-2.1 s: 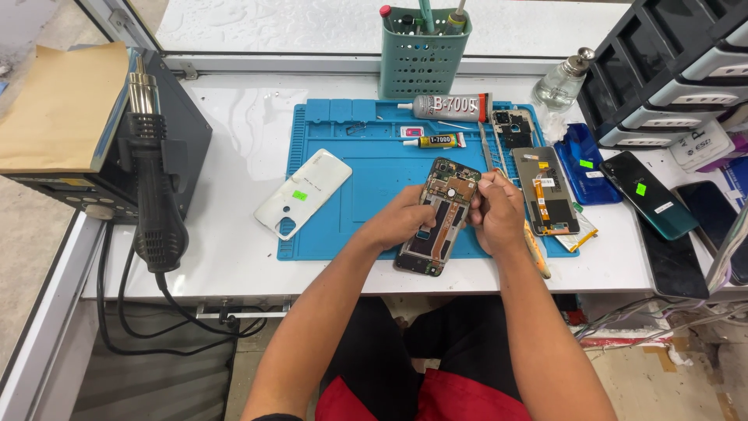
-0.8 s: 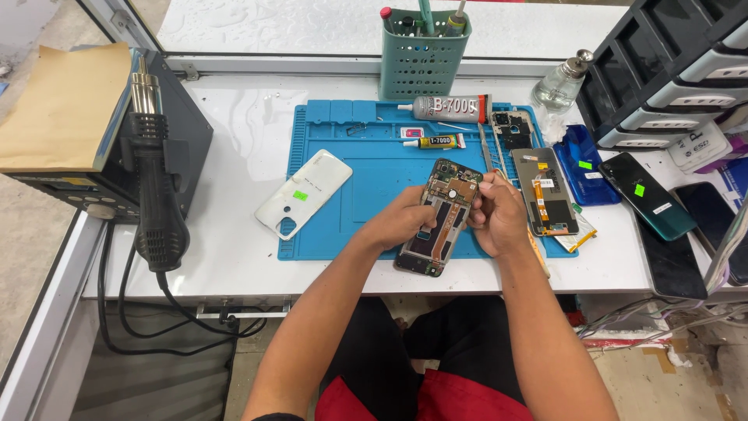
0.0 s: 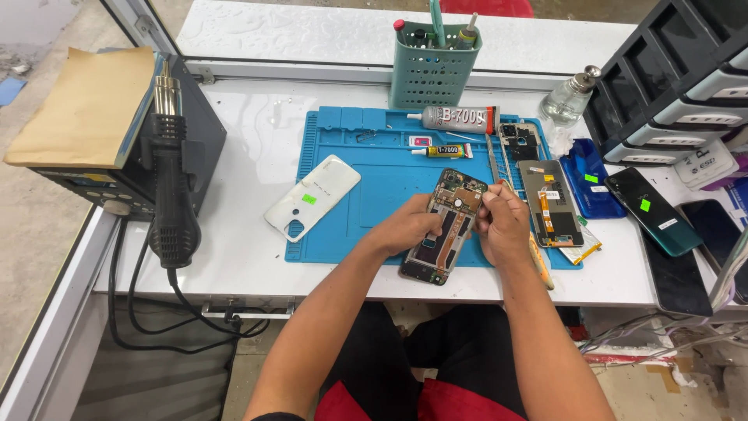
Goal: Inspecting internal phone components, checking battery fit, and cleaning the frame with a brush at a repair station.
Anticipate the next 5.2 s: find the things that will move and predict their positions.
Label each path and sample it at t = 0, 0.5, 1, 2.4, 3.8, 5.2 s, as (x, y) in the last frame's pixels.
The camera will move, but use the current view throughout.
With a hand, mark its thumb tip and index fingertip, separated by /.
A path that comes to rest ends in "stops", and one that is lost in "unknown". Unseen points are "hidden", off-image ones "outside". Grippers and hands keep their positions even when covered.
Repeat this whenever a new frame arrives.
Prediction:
opened phone chassis with circuit board: (444, 227) (440, 223) (438, 226) (426, 209) (416, 179) (409, 188)
phone display panel with orange flex cable: (550, 203) (550, 203) (550, 203) (550, 203) (550, 203) (555, 184)
left hand: (446, 230)/(455, 227) (441, 223)/(452, 214) (442, 227)/(465, 211) (419, 197)/(457, 200) (400, 157)/(419, 158) (381, 149)/(440, 160)
right hand: (485, 195)/(478, 201) (482, 196)/(473, 199) (481, 197)/(471, 204) (462, 205)/(465, 197) (441, 231)/(440, 216) (565, 205)/(567, 206)

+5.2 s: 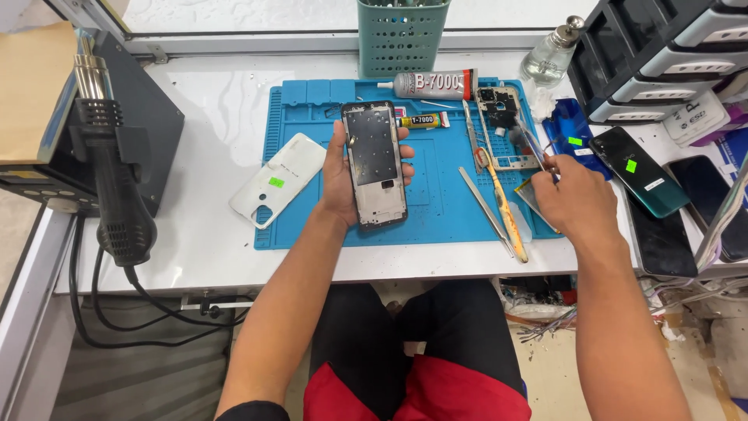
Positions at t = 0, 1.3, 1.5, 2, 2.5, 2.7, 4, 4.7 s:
opened phone chassis with circuit board: (374, 164) (375, 165) (378, 166) (378, 166) (390, 171) (389, 172) (394, 169) (398, 171)
phone display panel with orange flex cable: (534, 150) (520, 164) (497, 171) (506, 168) (452, 187) (441, 184) (406, 171) (407, 173)
left hand: (339, 123)/(406, 132) (333, 123)/(401, 131) (337, 123)/(401, 131) (338, 129)/(405, 132) (369, 146)/(399, 129) (366, 147)/(400, 131) (390, 181)/(407, 140) (398, 189)/(417, 142)
right hand: (544, 172)/(546, 173) (529, 162)/(513, 168) (513, 183)/(475, 175) (515, 177)/(474, 165) (442, 207)/(441, 176) (431, 209)/(439, 177) (389, 208)/(410, 161) (385, 214)/(418, 152)

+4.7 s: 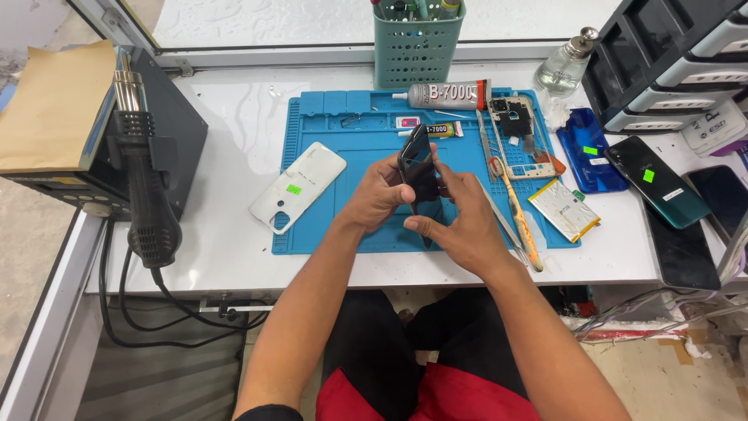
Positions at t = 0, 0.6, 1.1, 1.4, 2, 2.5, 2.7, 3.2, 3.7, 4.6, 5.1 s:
opened phone chassis with circuit board: (415, 180) (411, 176) (410, 173) (412, 172) (406, 166) (393, 169) (392, 167) (401, 167) (408, 163) (419, 180) (417, 184)
phone display panel with orange flex cable: (424, 182) (418, 176) (416, 173) (416, 172) (410, 166) (394, 167) (394, 164) (404, 165) hidden hidden hidden
left hand: (415, 198)/(433, 152) (416, 197)/(431, 145) (418, 189)/(429, 147) (424, 190)/(432, 148) (426, 191)/(428, 168) (370, 143)/(392, 130) (366, 141)/(389, 130) (377, 140)/(390, 137) (402, 165)/(401, 130) (409, 161)/(421, 147) (406, 154)/(419, 147)
right hand: (402, 222)/(434, 162) (405, 218)/(419, 166) (405, 218)/(417, 166) (401, 217)/(420, 158) (400, 203)/(397, 143) (447, 218)/(433, 189) (432, 215)/(430, 196) (434, 200)/(433, 187) (438, 200)/(438, 188) (436, 193)/(428, 192) (435, 193)/(428, 190)

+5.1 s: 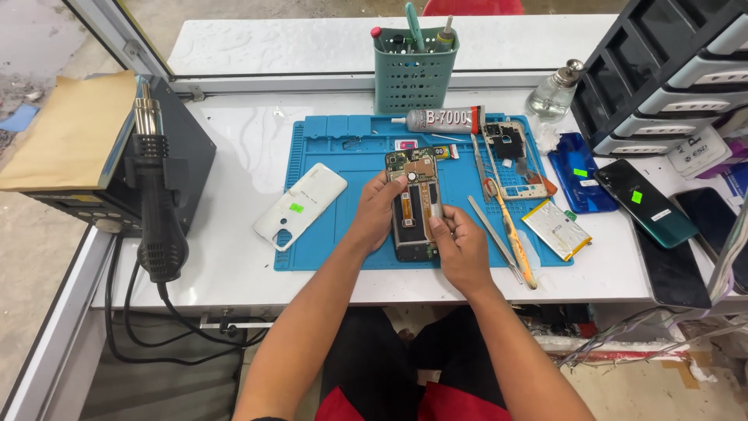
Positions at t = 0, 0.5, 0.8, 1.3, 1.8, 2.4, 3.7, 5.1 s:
left hand: (404, 176)/(416, 170) (403, 180)/(414, 173) (404, 181)/(414, 176) (406, 182)/(412, 186) (407, 185)/(412, 188) (406, 183)/(418, 177) (422, 203)/(428, 171) (417, 192)/(426, 187)

